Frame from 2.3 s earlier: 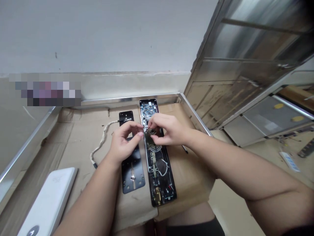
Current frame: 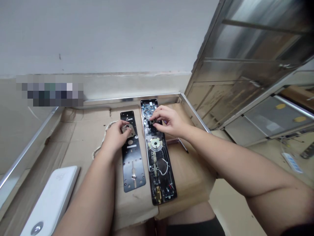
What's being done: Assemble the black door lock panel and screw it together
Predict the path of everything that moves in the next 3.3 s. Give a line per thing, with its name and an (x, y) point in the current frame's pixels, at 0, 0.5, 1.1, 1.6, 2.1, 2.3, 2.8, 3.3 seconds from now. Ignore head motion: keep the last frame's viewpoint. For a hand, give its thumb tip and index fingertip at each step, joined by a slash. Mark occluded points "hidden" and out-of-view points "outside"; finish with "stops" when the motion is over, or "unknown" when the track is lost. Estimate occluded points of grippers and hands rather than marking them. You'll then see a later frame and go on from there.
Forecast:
small metal spindle hub: hidden hidden (147, 130) (142, 130) (139, 139) stops
right hand: (156, 125)/(151, 122) (155, 125)/(152, 123) (152, 131)/(150, 128) (150, 133)/(149, 132) (154, 128)/(153, 129) (155, 126)/(154, 127) (165, 106)/(167, 105) (168, 99)/(168, 106)

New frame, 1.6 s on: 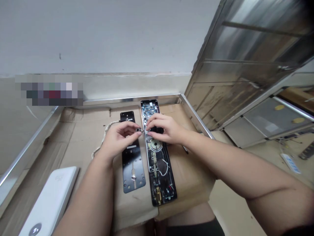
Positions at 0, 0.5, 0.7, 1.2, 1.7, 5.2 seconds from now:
small metal spindle hub: (142, 130) (139, 140) stops
left hand: (142, 135)/(141, 129) (139, 143)/(140, 140) (139, 141)/(139, 135) (127, 121)/(127, 128) (132, 125)/(131, 125) (135, 131)/(130, 133)
right hand: (150, 134)/(149, 133) (154, 128)/(153, 130) (155, 127)/(154, 128) (165, 107)/(168, 105) (168, 99)/(168, 107) unknown

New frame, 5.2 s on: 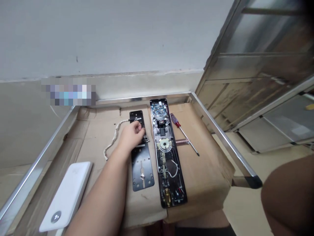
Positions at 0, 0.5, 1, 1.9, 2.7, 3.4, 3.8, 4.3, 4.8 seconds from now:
small metal spindle hub: (146, 139) (146, 139) (146, 139) (146, 136) (167, 144) stops
left hand: (143, 130)/(139, 132) (143, 130)/(139, 132) (133, 132)/(134, 128) (147, 139)/(147, 137) (170, 146)/(169, 143) (168, 147)/(168, 145) (166, 147)/(168, 147) (167, 147)/(170, 146) (145, 132)/(147, 129)

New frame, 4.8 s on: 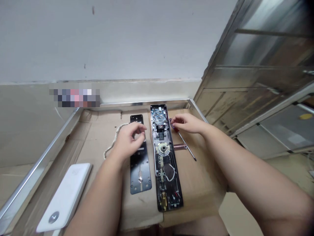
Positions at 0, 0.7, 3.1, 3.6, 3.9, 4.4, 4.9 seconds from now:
left hand: (145, 136)/(147, 133) (137, 144)/(138, 139) (165, 152)/(166, 146) (165, 151)/(166, 145) (164, 151)/(166, 145) (166, 152)/(167, 147) (166, 152)/(165, 149)

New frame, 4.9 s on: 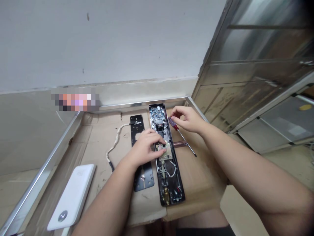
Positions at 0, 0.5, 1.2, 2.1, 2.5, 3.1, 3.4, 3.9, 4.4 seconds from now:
white sleeved cable: (116, 142) (116, 142) (116, 142) (116, 142) (122, 125) (128, 121) (133, 120) (134, 120) (144, 126)
left hand: (166, 150)/(165, 146) (166, 150)/(165, 150) (162, 148)/(166, 149) (139, 133)/(137, 128) (125, 131)/(123, 125) (129, 123)/(128, 118) (134, 124)/(133, 118) (135, 123)/(134, 119) (145, 129)/(145, 123)
right hand: (172, 119)/(173, 119) (171, 121)/(172, 121) (170, 121)/(172, 121) (173, 119)/(173, 119) (173, 120)/(173, 120) (165, 124)/(161, 115) (162, 128)/(158, 123) (161, 129)/(158, 125) (168, 118)/(165, 117)

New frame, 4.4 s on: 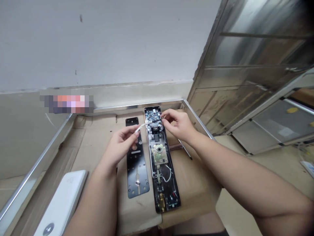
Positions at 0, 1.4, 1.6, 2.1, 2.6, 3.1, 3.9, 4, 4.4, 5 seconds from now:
white sleeved cable: (136, 131) (119, 162) (109, 138) (129, 141) (118, 140) (124, 162) (148, 138) (147, 138) (143, 137) (144, 137)
left hand: (140, 132)/(141, 126) (142, 139)/(142, 130) (127, 126)/(141, 131) (144, 134)/(147, 133) (141, 140)/(138, 136) (142, 147)/(141, 147) (152, 134)/(150, 129) (154, 134)/(150, 128) (164, 144)/(154, 131) (165, 146)/(159, 131)

